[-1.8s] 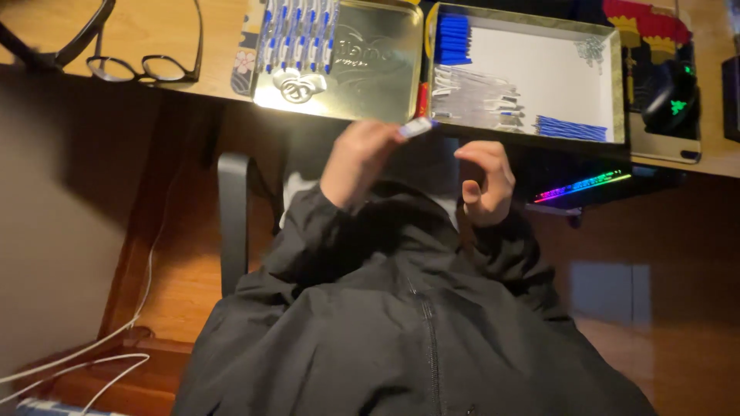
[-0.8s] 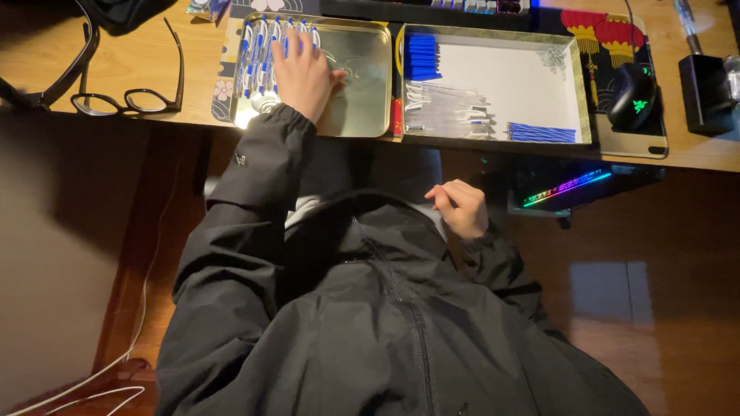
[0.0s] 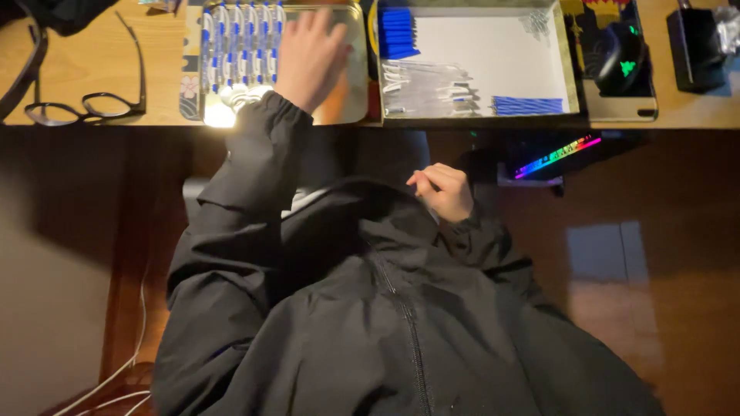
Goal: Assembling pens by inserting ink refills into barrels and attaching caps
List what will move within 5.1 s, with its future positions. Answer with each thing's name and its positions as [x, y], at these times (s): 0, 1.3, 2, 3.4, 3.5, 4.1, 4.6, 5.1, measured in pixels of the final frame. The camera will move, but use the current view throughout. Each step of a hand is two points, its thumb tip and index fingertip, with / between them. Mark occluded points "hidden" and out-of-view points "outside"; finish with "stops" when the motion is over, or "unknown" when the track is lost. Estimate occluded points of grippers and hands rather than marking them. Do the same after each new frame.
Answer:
clear pen barrel with white clip: hidden [329, 141] [338, 156] [365, 158] [366, 160] [358, 159] [360, 159] [353, 153]
left hand: [344, 47]/[336, 34] [331, 139]/[331, 132] [338, 131]/[332, 145] [379, 159]/[387, 146] [382, 162]/[388, 149] [375, 158]/[379, 147] [378, 160]/[380, 149] [370, 152]/[373, 142]
right hand: [418, 172]/[411, 186] [524, 61]/[523, 70] [519, 39]/[530, 25] [399, 145]/[387, 142] [393, 149]/[382, 144] [387, 155]/[377, 152] [379, 161]/[377, 152] [481, 79]/[484, 81]

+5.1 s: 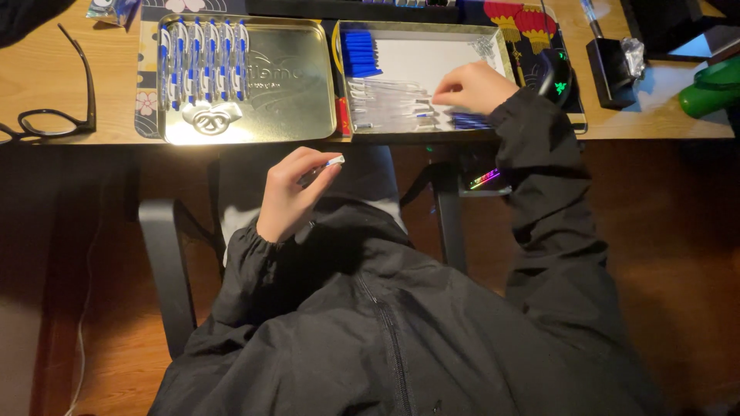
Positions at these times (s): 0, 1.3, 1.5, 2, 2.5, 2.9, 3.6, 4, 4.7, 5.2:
clear pen barrel with white clip: [320, 170] [317, 165] [315, 164] [314, 162] [318, 160] [320, 158] [333, 176] [334, 176] [332, 172] [319, 161]
thin blue ink refill: hidden hidden hidden hidden [485, 120] [475, 100] [377, 154] [373, 158] [356, 158] hidden
left hand: [337, 168]/[340, 159] [333, 163]/[336, 157] [332, 163]/[335, 158] [329, 159]/[332, 155] [331, 158]/[332, 153] [331, 160]/[332, 155] [352, 179]/[359, 163] [351, 178]/[359, 163] [347, 172]/[352, 158] [332, 162]/[335, 152]
right hand: [435, 99]/[437, 101] [420, 113]/[422, 114] [418, 116]/[420, 115] [468, 94]/[471, 95] [482, 115]/[485, 115] [482, 99]/[484, 104] [400, 149]/[394, 145] [390, 153]/[387, 149] [367, 157]/[355, 150] [405, 60]/[398, 57]

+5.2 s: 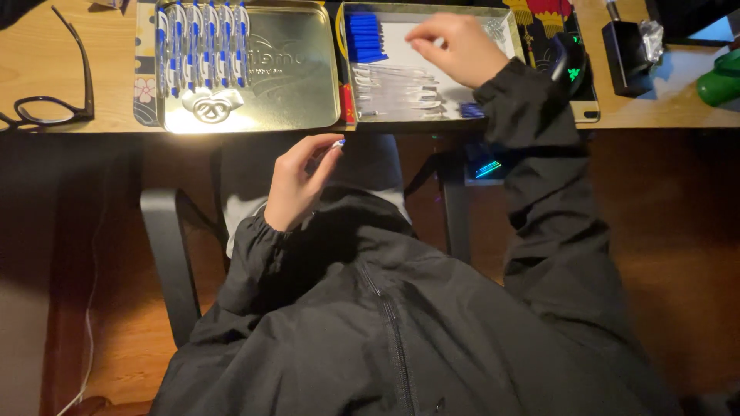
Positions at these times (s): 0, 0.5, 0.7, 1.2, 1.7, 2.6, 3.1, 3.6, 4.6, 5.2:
clear pen barrel with white clip: [325, 151] [329, 158] [328, 158] [325, 158] [325, 158] [312, 159] [312, 160] [315, 157] [343, 174] [369, 177]
blue pen plunger cap: hidden hidden [384, 60] [401, 50] [417, 40] [345, 142] [343, 146] [338, 142] [372, 162] [370, 161]
left hand: [338, 152]/[342, 141] [344, 159]/[348, 148] [343, 160]/[348, 148] [340, 155]/[344, 147] [340, 156]/[343, 147] [328, 157]/[332, 145] [330, 158]/[332, 145] [327, 152]/[329, 140] [351, 173]/[355, 163] [365, 178]/[370, 177]
right hand: [415, 44]/[407, 41] [389, 56]/[392, 59] [401, 54]/[404, 59] [417, 47]/[416, 51] [428, 41]/[431, 45] [360, 141]/[352, 136] [361, 143]/[346, 138] [352, 136]/[336, 129] [361, 172]/[371, 103] [356, 186]/[372, 113]

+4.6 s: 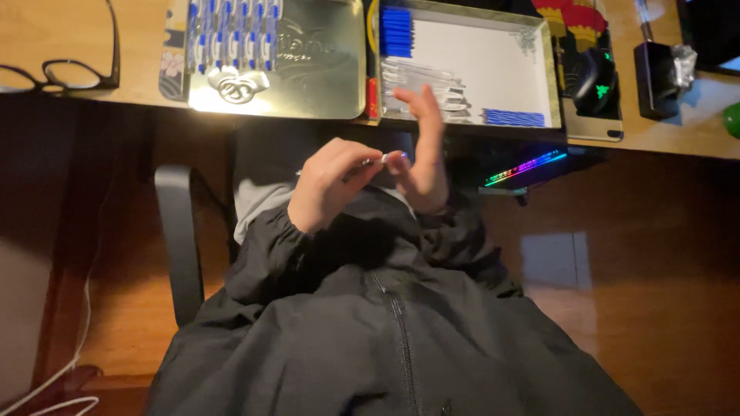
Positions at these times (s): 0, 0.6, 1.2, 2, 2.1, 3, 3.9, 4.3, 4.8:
clear pen barrel with white clip: [368, 164] [399, 170] [376, 161] [375, 152] [378, 156] [398, 171] [361, 149] [347, 124] [320, 45]
blue pen plunger cap: [400, 155] [396, 154] [393, 153] [396, 144] [399, 149] hidden [384, 142] [360, 111] hidden
left hand: [376, 164]/[381, 154] [388, 171]/[394, 171] [375, 165]/[384, 150] [371, 155]/[373, 149] [374, 158]/[374, 150] [389, 174]/[392, 169] [361, 152]/[368, 145] [352, 129]/[356, 121] [310, 60]/[314, 42]
right hand: [391, 163]/[406, 95] [380, 177]/[404, 106] [421, 159]/[426, 109] [422, 155]/[421, 111] [416, 158]/[414, 114] [389, 183]/[383, 133] [458, 150]/[451, 113] [401, 176]/[392, 178] [394, 178]/[392, 187]

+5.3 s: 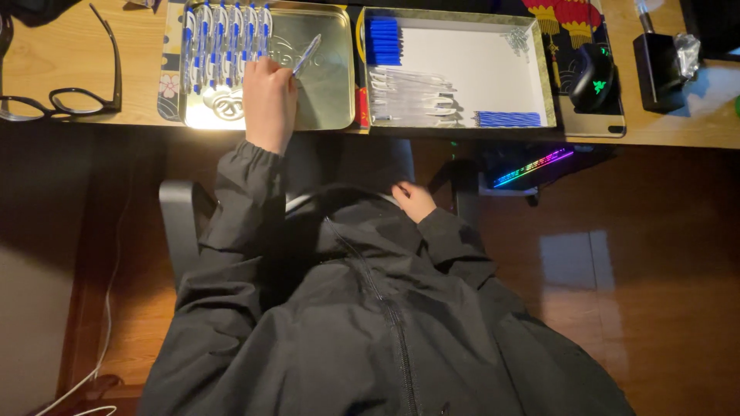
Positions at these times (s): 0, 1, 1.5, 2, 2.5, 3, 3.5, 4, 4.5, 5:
clear pen barrel with white clip: [303, 60] [268, 36] [275, 48] stops
clear pen barrel with white clip: hidden hidden hidden [405, 70] [352, 138] [352, 163] [360, 170] [354, 175] [357, 184] [337, 176]
left hand: [290, 76]/[289, 82] [281, 60]/[277, 66] [371, 75]/[375, 82] [382, 66]/[375, 79] [317, 143]/[319, 139] [325, 144]/[329, 152] [340, 158]/[339, 158] [339, 158]/[337, 164] [344, 165]/[342, 170] [338, 156]/[336, 162]
right hand: [394, 189]/[392, 193] [393, 187]/[394, 197] [395, 188]/[399, 197] [395, 200]/[398, 206] [514, 57]/[530, 54] [515, 64]/[532, 80] [530, 77]/[523, 83] [534, 77]/[527, 80] [536, 74]/[531, 81] [513, 65]/[510, 62]

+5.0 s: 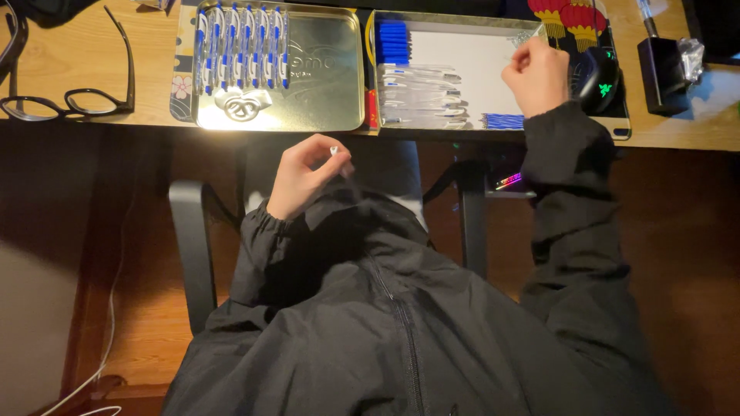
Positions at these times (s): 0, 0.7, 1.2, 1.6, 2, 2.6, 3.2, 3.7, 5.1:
clear pen barrel with white clip: [346, 173] [356, 175] [358, 176] [353, 169] [355, 167] [356, 168] [355, 159] [360, 171] [359, 161]
thin blue ink refill: hidden hidden hidden hidden hidden [521, 118] [484, 90] [401, 159] hidden
left hand: [347, 154]/[345, 159] [377, 172]/[378, 163] [379, 178]/[379, 171] [373, 168]/[377, 162] [373, 166]/[380, 165] [375, 168]/[382, 168] [372, 161]/[378, 156] [379, 171]/[384, 165] [375, 163]/[377, 155]
right hand: [518, 65]/[515, 62] [387, 171]/[380, 165] [384, 171]/[375, 160] [484, 92]/[483, 85] [515, 120]/[515, 116] [514, 117]/[516, 110] [493, 92]/[490, 94] [416, 153]/[415, 152] [481, 45]/[480, 51]

